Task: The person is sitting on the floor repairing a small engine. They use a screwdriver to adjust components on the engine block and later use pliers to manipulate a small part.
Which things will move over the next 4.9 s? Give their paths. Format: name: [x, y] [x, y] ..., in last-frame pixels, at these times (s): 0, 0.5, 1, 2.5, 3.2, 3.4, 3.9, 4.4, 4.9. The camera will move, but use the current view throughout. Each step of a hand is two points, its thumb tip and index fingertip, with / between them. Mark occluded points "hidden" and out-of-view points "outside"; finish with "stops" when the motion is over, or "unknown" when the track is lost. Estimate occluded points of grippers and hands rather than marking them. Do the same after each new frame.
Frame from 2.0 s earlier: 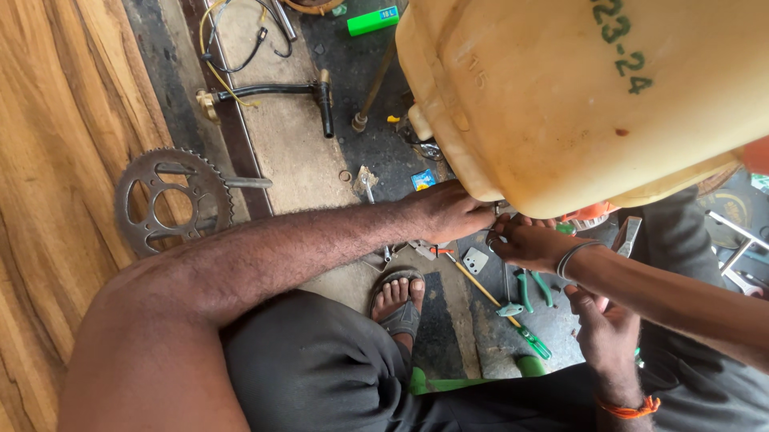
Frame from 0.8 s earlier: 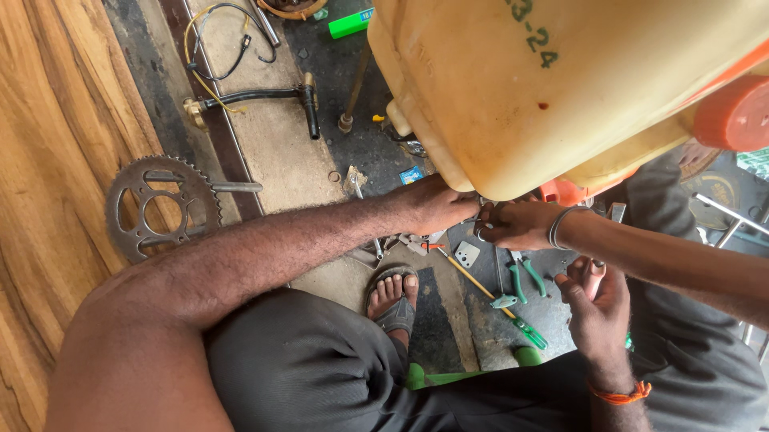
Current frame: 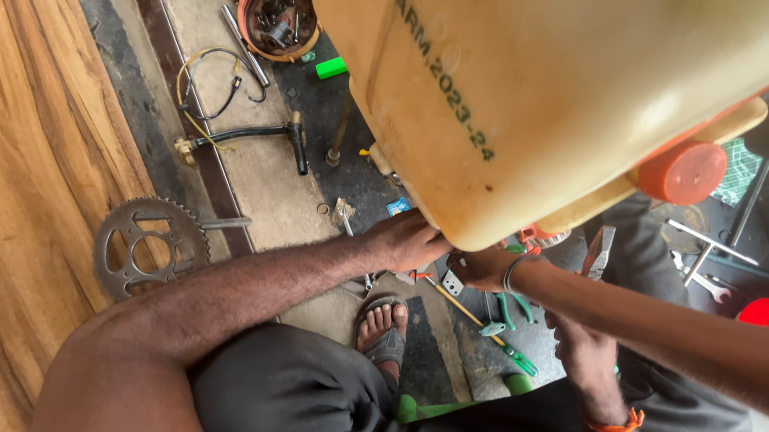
pink-handled pliers: [592, 266] hidden hidden [544, 317] [618, 318] [614, 315] [603, 309] stops
left hand: [438, 249]/[452, 240] [441, 258]/[448, 238] [438, 276]/[443, 268] [444, 245]/[454, 233] [453, 247]/[442, 247] [456, 247]/[444, 246] [453, 238]/[441, 239] [459, 240]/[470, 217] [469, 239]/[468, 233]
right hand: [456, 268]/[462, 271] [459, 270]/[453, 264] [451, 271]/[451, 267] [537, 323]/[545, 309] [583, 329]/[592, 326] [580, 328]/[590, 325] [573, 321]/[583, 319] [572, 329]/[580, 323] [568, 329]/[577, 322]

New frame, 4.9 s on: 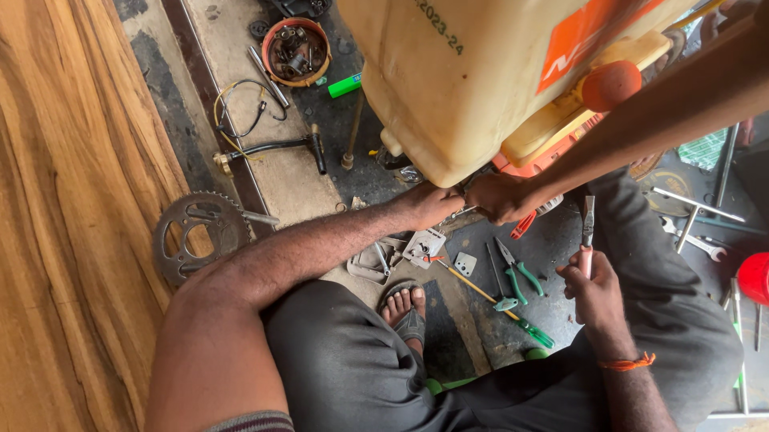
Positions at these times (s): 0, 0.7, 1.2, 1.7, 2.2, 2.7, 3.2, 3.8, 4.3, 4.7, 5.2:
pink-handled pliers: [586, 247] [586, 244] [583, 245] [583, 246] [544, 231] [550, 217] [559, 228] [567, 217] [540, 244] [543, 252] [557, 251]
small metal carburetor: [458, 198] [457, 197] [458, 194] [457, 192] [456, 190] [455, 189] [453, 187] [456, 185] [450, 189] [438, 205] [440, 203]
left hand: [465, 200]/[464, 198] [463, 194]/[463, 189] [462, 195]/[457, 196] [456, 196]/[451, 201] [444, 190]/[446, 180] [441, 187]/[440, 180] [455, 192]/[455, 178] [451, 183]/[449, 176] [452, 199]/[445, 192] [446, 215]/[435, 201] [450, 203]/[444, 186]
right hand: [563, 270]/[571, 265] [561, 265]/[571, 260] [559, 266]/[568, 260] [557, 267]/[568, 261] [528, 252]/[533, 233] [529, 242]/[536, 231] [533, 246]/[544, 235] [543, 240]/[543, 228] [525, 248]/[518, 244] [528, 251]/[520, 247] [541, 248]/[536, 247]

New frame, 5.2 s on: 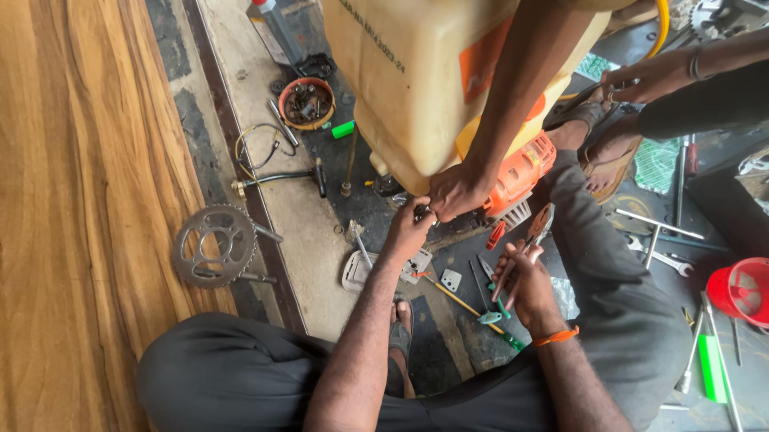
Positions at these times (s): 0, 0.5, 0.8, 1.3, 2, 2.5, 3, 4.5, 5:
pink-handled pliers: [526, 250] [523, 245] [519, 247] [517, 245] [523, 233] [514, 233] [509, 236] [564, 230] [534, 220]
right hand: [512, 246]/[509, 248] [510, 242]/[504, 247] [508, 244]/[504, 251] [506, 243]/[502, 250] [503, 247]/[504, 243] [499, 259]/[508, 246] [496, 260]/[503, 251] [555, 218]/[567, 211] [518, 244]/[524, 233]

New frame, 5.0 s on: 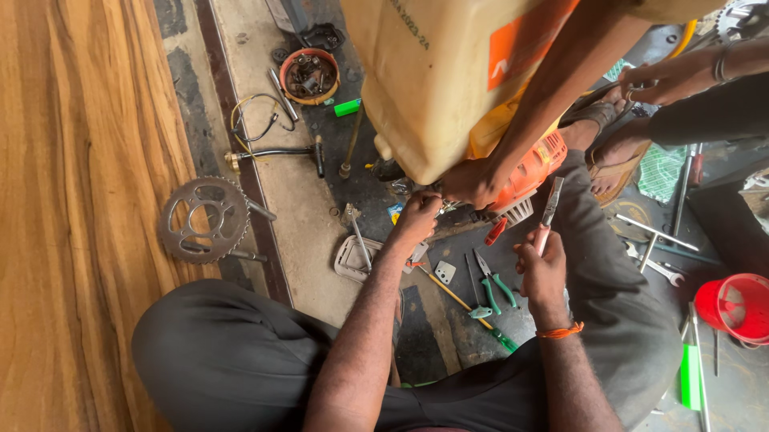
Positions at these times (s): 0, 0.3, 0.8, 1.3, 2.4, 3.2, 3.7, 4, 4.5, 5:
pink-handled pliers: [544, 226] [538, 228] [531, 228] [536, 253] [503, 265] [493, 268] [493, 268] hidden hidden hidden
small metal carburetor: [436, 197] [434, 195] [431, 198] hidden [432, 206] [438, 206] [459, 204] stops
left hand: [439, 201]/[440, 197] [439, 201]/[439, 200] [438, 204]/[440, 206] [439, 195]/[440, 194] [435, 202]/[435, 207] [434, 205]/[442, 214] [456, 204]/[462, 209] stops
right hand: [523, 248]/[530, 237] [517, 250]/[524, 241] [509, 250]/[519, 241] [517, 260]/[526, 241] [498, 260]/[514, 263] [500, 225]/[491, 226] [488, 232]/[484, 226] [470, 227]/[470, 216] [477, 222]/[472, 218] [469, 217]/[467, 211]

